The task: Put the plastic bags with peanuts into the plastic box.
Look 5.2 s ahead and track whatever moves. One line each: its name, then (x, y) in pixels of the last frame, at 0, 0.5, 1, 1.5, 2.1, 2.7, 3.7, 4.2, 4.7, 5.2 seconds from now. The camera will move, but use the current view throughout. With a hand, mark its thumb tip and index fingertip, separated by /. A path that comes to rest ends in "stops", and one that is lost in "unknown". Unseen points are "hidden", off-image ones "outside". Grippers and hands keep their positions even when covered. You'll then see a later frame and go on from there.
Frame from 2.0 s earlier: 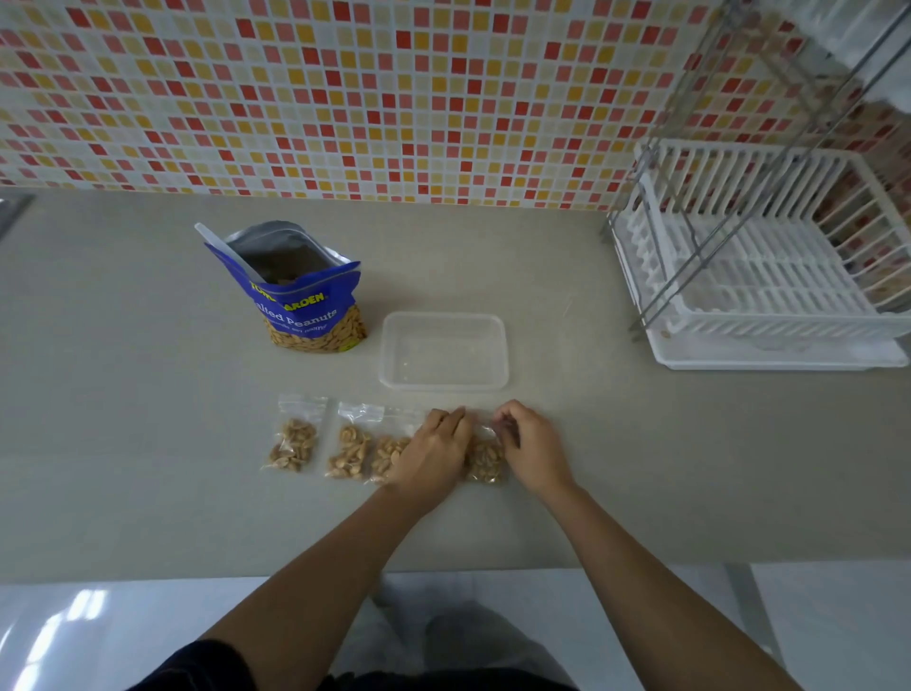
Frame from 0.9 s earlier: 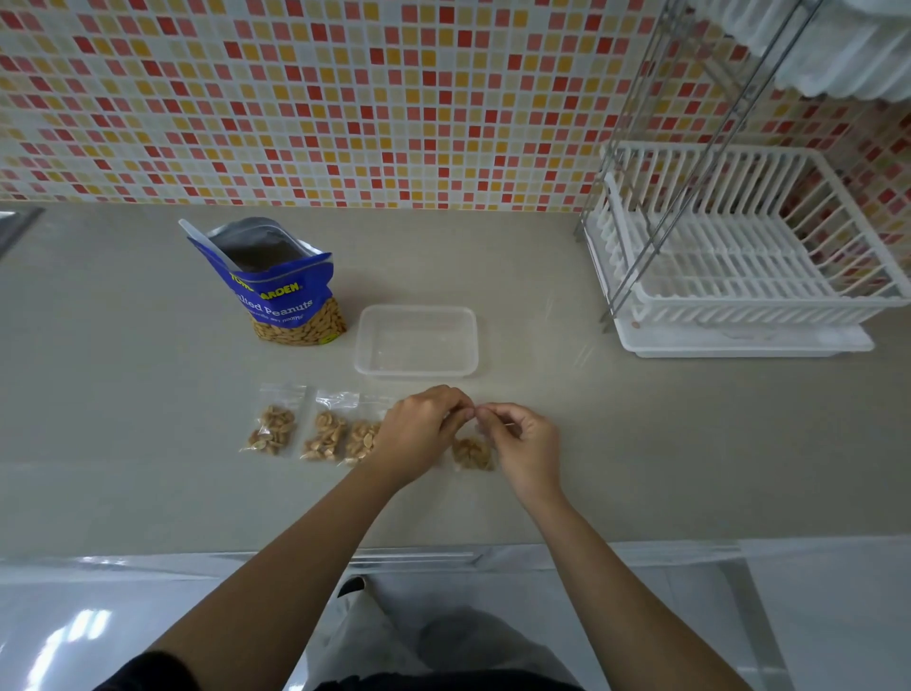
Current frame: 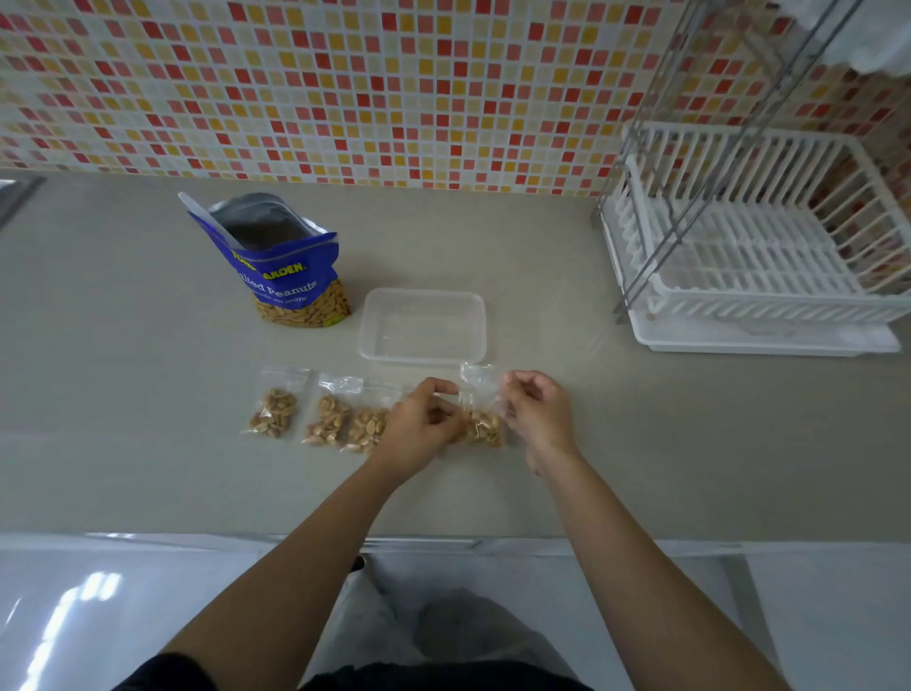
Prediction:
small clear bag of peanuts: (484, 413) (469, 427) stops
small clear bag of peanuts: (421, 429) (421, 429) (427, 427) (426, 393) (406, 386) (413, 368) (429, 427) (416, 426) (403, 425) (403, 425)
small clear bag of peanuts: (370, 420) (370, 420) (370, 420) (370, 420) (370, 420) (370, 420) (370, 420) (370, 418) (354, 409) (354, 372)
left hand: (467, 415)/(458, 395) (411, 428)/(416, 428) (409, 440)/(418, 439) (413, 389)/(418, 370) (402, 362)/(409, 349) (399, 339)/(397, 346) (414, 429)/(411, 423) (361, 429)/(365, 429) (361, 392)/(366, 374) (359, 365)/(375, 362)
right hand: (504, 375)/(503, 382) (476, 393)/(481, 374) (439, 401)/(444, 396) (454, 390)/(471, 357) (422, 360)/(420, 359) (433, 348)/(428, 352) (450, 400)/(447, 398) (395, 398)/(400, 387) (389, 396)/(390, 387) (384, 368)/(380, 367)

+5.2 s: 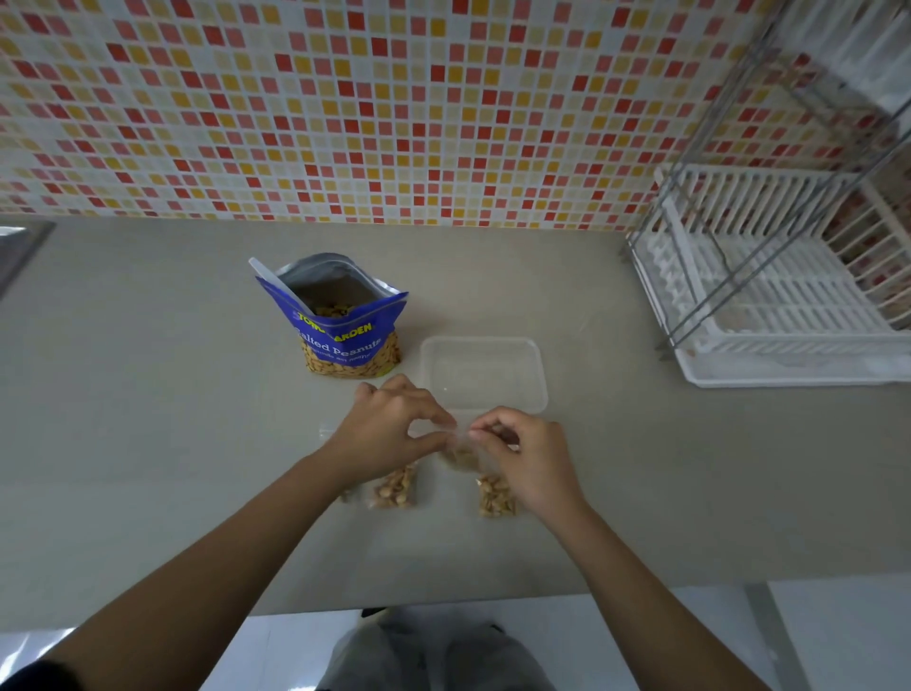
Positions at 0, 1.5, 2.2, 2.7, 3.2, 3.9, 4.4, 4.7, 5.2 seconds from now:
small clear bag of peanuts: (460, 449) (450, 487) stops
small clear bag of peanuts: (394, 484) (394, 484) (371, 458) (381, 421) (444, 433) (458, 411) (393, 475) (396, 486) (396, 486)
left hand: (457, 437)/(457, 425) (438, 466)/(423, 480) (376, 450)/(372, 447) (392, 416)/(400, 406) (448, 401)/(447, 398) (423, 420)/(429, 388) (386, 470)/(368, 456) (377, 465)/(360, 474) (322, 437)/(322, 421)
right hand: (471, 433)/(468, 433) (468, 448)/(467, 436) (414, 447)/(415, 446) (424, 416)/(423, 421) (462, 398)/(460, 402) (470, 394)/(468, 400) (416, 443)/(414, 440) (413, 453)/(411, 430) (354, 434)/(357, 423)

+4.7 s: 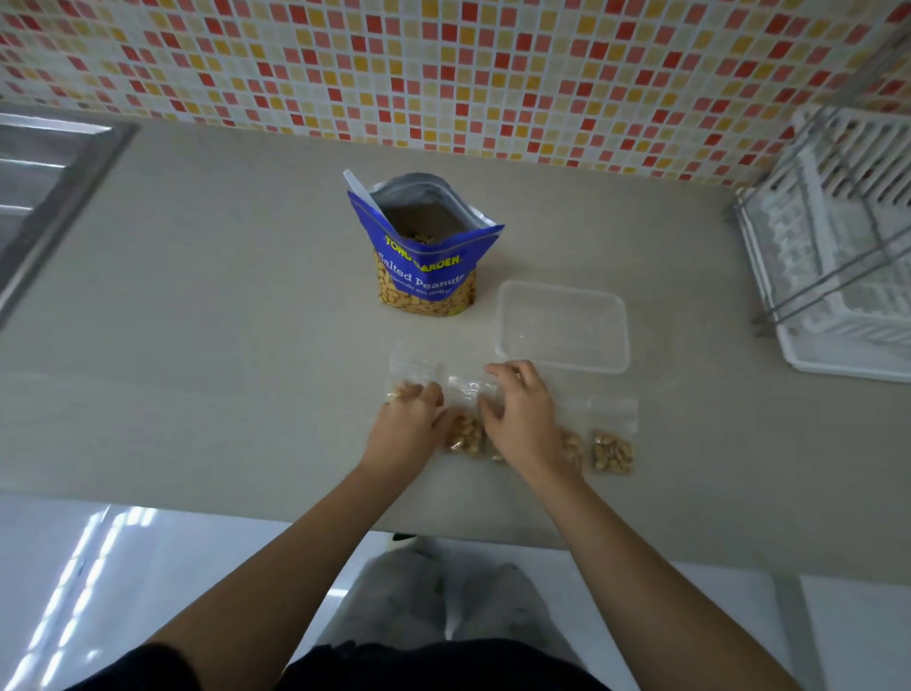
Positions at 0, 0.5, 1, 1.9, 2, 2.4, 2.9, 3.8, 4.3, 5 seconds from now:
small clear bag of peanuts: (408, 385) (389, 390) (387, 369) (560, 459) (558, 461) (512, 427) (422, 388) (425, 398) stops
clear plastic box lid: (562, 326) (562, 326) (562, 326) (562, 326) (562, 326) (562, 326) (562, 326) (562, 326) (562, 326) (583, 301)
left hand: (448, 403)/(429, 410) (391, 369)/(391, 354) (406, 342)/(411, 327) (498, 345)/(485, 343) (492, 347)/(478, 347) (467, 379)/(471, 354) (407, 391)/(393, 361) (455, 350)/(458, 330) (505, 339)/(491, 314) (527, 302)/(514, 293)
right hand: (484, 397)/(483, 374) (424, 370)/(426, 360) (446, 348)/(443, 342) (534, 354)/(532, 361) (535, 355)/(537, 366) (528, 340)/(527, 341) (433, 359)/(431, 356) (527, 354)/(529, 334) (597, 359)/(622, 340) (629, 327)/(654, 305)

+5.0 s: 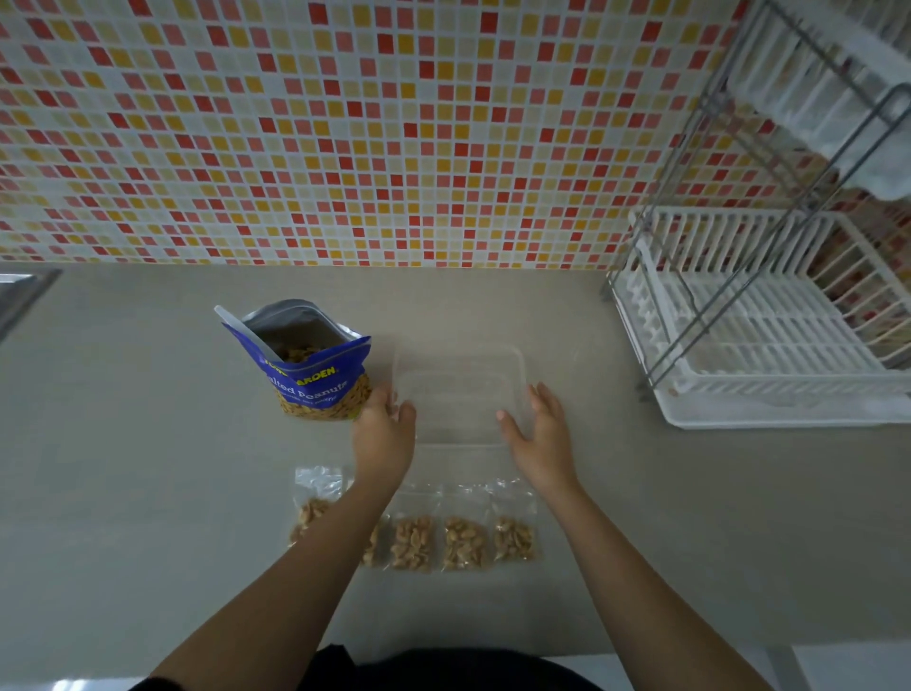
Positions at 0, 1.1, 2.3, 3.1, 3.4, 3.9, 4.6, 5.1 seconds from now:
small clear bag of peanuts: (514, 527) (514, 527) (507, 517) hidden hidden hidden (480, 434) (480, 434)
small clear bag of peanuts: (464, 531) (464, 531) (473, 538) (455, 428) (466, 426) (477, 430) (450, 431) (450, 431)
small clear bag of peanuts: (411, 531) (411, 531) (436, 518) hidden hidden hidden (417, 431) (417, 431)
small clear bag of peanuts: (372, 539) (372, 539) (372, 539) (372, 539) (372, 539) (372, 539) (360, 525) (406, 505)
small clear bag of peanuts: (313, 507) (313, 507) (313, 507) (313, 507) (313, 507) (313, 507) (311, 513) (357, 506)
clear plastic box lid: (460, 392) (562, 406) stops
left hand: (407, 400)/(398, 392) (399, 420)/(384, 394) (444, 536)/(443, 515) (420, 427)/(422, 410) (439, 426)/(445, 410) (453, 431)/(450, 428) (315, 536)/(312, 499) (343, 511)/(355, 491)
right hand: (506, 412)/(531, 386) (560, 443)/(604, 418) (484, 522)/(487, 521) (470, 418)/(473, 399) (497, 417)/(490, 389) (482, 441)/(488, 421) (348, 537)/(359, 501) (416, 522)/(404, 489)

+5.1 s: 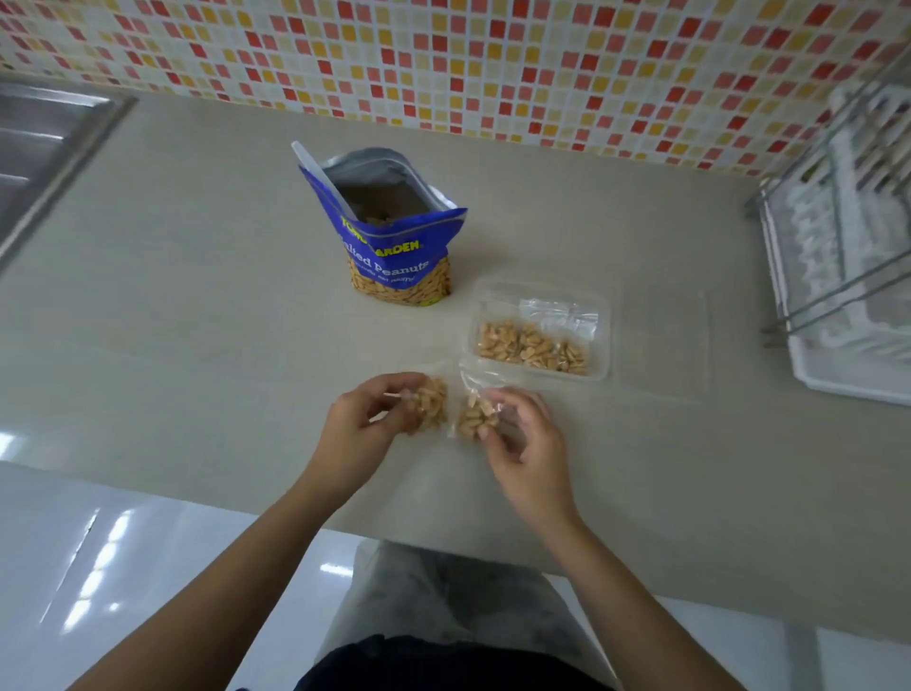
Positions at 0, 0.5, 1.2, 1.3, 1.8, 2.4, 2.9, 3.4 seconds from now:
small clear bag of peanuts: (478, 409) (553, 341) (565, 345) stops
small clear bag of peanuts: (426, 399) (520, 335) stops
clear plastic box lid: (663, 342) (663, 342) (663, 342) (663, 342) (670, 324) (555, 323) (542, 335) (542, 335)
left hand: (410, 401)/(426, 383) (505, 327)/(511, 306) (484, 325)/(473, 293) (483, 324)/(471, 292) (484, 331)/(480, 301) (494, 316)/(482, 290) (484, 328)/(468, 303) (483, 331)/(482, 315)
right hand: (485, 428)/(480, 392) (571, 349)/(561, 315) (642, 347)/(646, 302) (641, 363)/(676, 333) (673, 360)/(716, 332) (627, 322)/(640, 299) (611, 329)/(620, 308) (610, 331)/(604, 317)

